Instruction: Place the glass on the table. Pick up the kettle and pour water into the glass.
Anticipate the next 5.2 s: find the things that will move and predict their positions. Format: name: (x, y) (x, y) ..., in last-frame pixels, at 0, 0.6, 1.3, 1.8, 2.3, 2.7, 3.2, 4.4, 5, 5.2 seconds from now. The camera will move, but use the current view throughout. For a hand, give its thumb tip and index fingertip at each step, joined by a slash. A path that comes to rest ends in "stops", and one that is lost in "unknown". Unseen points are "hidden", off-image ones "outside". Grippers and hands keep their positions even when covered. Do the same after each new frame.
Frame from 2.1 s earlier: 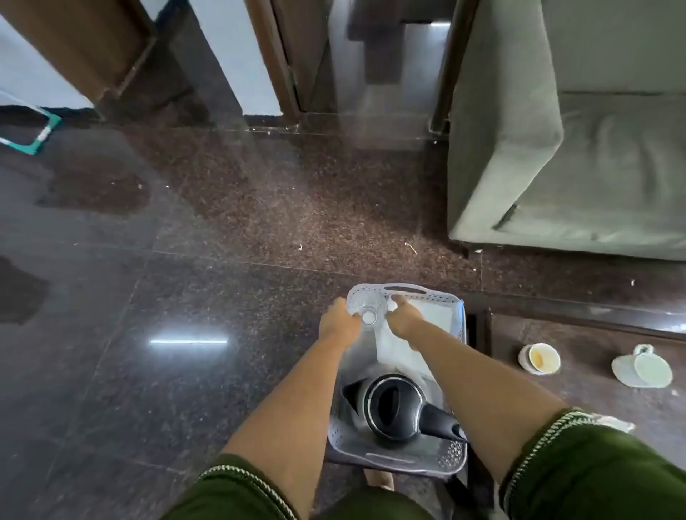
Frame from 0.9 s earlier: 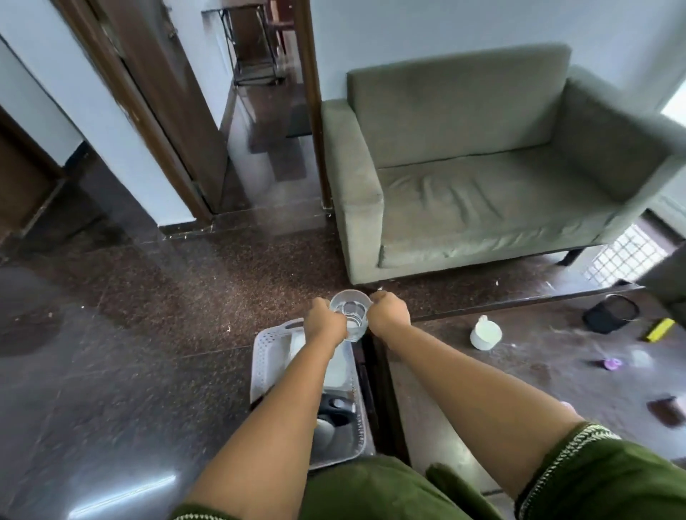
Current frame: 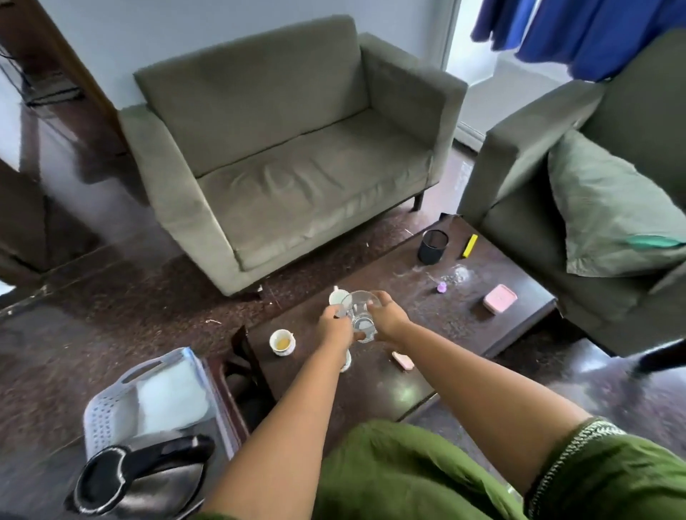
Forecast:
clear drinking glass: (361, 313) (399, 306) (392, 307) stops
steel kettle with black handle: (139, 480) (139, 480) (139, 480) (139, 480) (139, 480) (139, 480) (139, 480) (157, 471) (215, 416) (288, 391)
left hand: (347, 318)/(350, 307) (389, 310)/(389, 300) (391, 322)/(384, 307) (386, 299)/(371, 284) (369, 279)/(347, 264) (295, 316)/(260, 303) (168, 427)/(147, 423) (132, 502)/(74, 453) (211, 439)/(152, 384) (295, 406)/(201, 376)
right hand: (369, 303)/(370, 295) (409, 304)/(406, 297) (402, 309)/(402, 297) (412, 291)/(420, 285) (385, 262)/(390, 249) (321, 289)/(325, 270) (198, 374)/(202, 358) (150, 469)/(160, 458) (243, 405)/(245, 402) (326, 379)/(326, 381)

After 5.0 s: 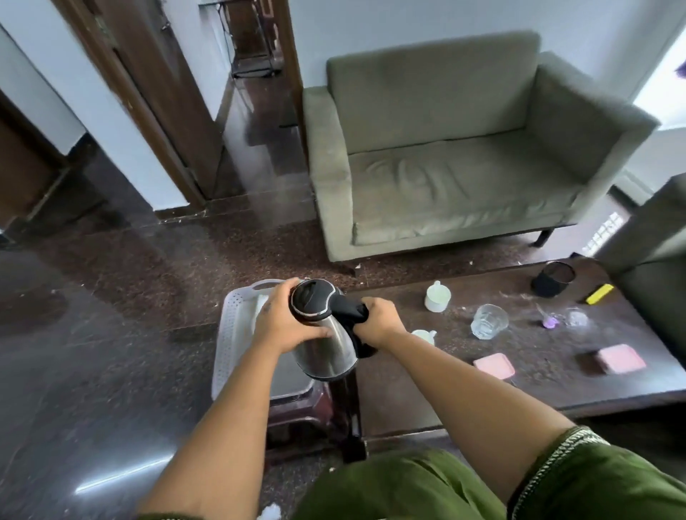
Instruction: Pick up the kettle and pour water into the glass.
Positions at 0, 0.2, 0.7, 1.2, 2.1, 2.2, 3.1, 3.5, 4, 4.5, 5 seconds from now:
steel kettle with black handle: (324, 331) (379, 334) (503, 341) (542, 337) (532, 350) (535, 352) (538, 352) (539, 350) (542, 345) stops
left hand: (334, 334)/(303, 281) (406, 336)/(339, 288) (553, 375)/(505, 339) (559, 352)/(530, 321) (501, 327)/(489, 309) (500, 327)/(486, 308) (499, 330)/(481, 307) stops
right hand: (357, 324)/(360, 322) (432, 332)/(433, 332) (572, 338)/(586, 345) (604, 289)/(596, 314) (555, 299)/(556, 316) (555, 298)/(556, 316) (545, 292)/(558, 317) (537, 286)/(552, 309) (532, 281)/(551, 300) (536, 282)/(555, 301) (535, 282)/(557, 301)

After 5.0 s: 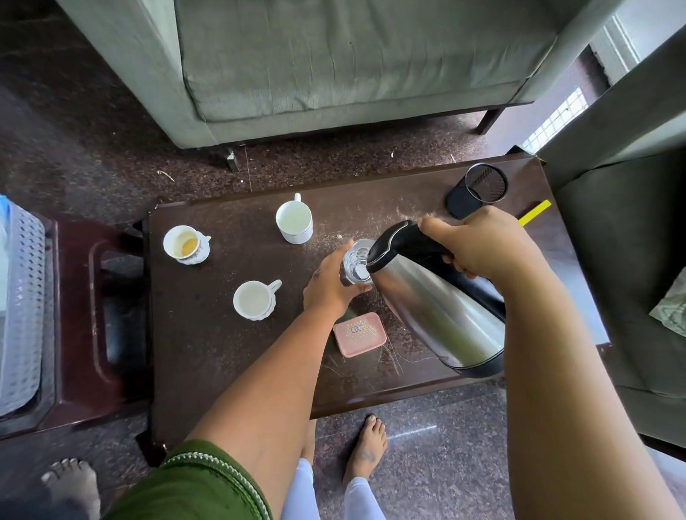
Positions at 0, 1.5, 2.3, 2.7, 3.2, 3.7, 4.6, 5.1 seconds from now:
right hand: (423, 219)/(453, 262) (427, 229)/(456, 275) (428, 230)/(457, 278) (430, 232)/(457, 278) (433, 229)/(461, 278) (428, 225)/(455, 272) (420, 221)/(448, 268) (423, 225)/(450, 276)

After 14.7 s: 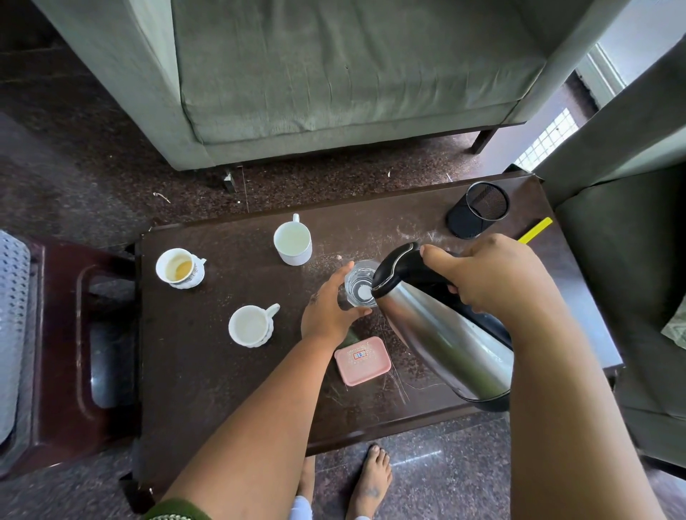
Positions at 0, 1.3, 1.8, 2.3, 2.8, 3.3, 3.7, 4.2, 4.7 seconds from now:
clear drinking glass: (361, 284) (360, 284) (361, 284) (360, 284) (361, 284) (362, 283) (361, 283) (362, 284) (375, 286)
steel kettle with black handle: (444, 325) (444, 322) (442, 323) (443, 319) (443, 320) (446, 321) (445, 322) (450, 320) (500, 347)
left hand: (369, 307)/(350, 261) (365, 306)/(350, 261) (366, 305)/(349, 262) (366, 305)/(349, 262) (365, 305)/(349, 262) (365, 306)/(350, 262) (367, 305)/(350, 262) (366, 307)/(349, 263) (382, 291)/(369, 285)
right hand: (424, 249)/(459, 285) (423, 249)/(458, 281) (421, 249)/(459, 284) (422, 245)/(459, 279) (420, 243)/(456, 279) (424, 243)/(459, 279) (421, 244)/(459, 280) (447, 241)/(476, 281) (568, 277)/(555, 345)

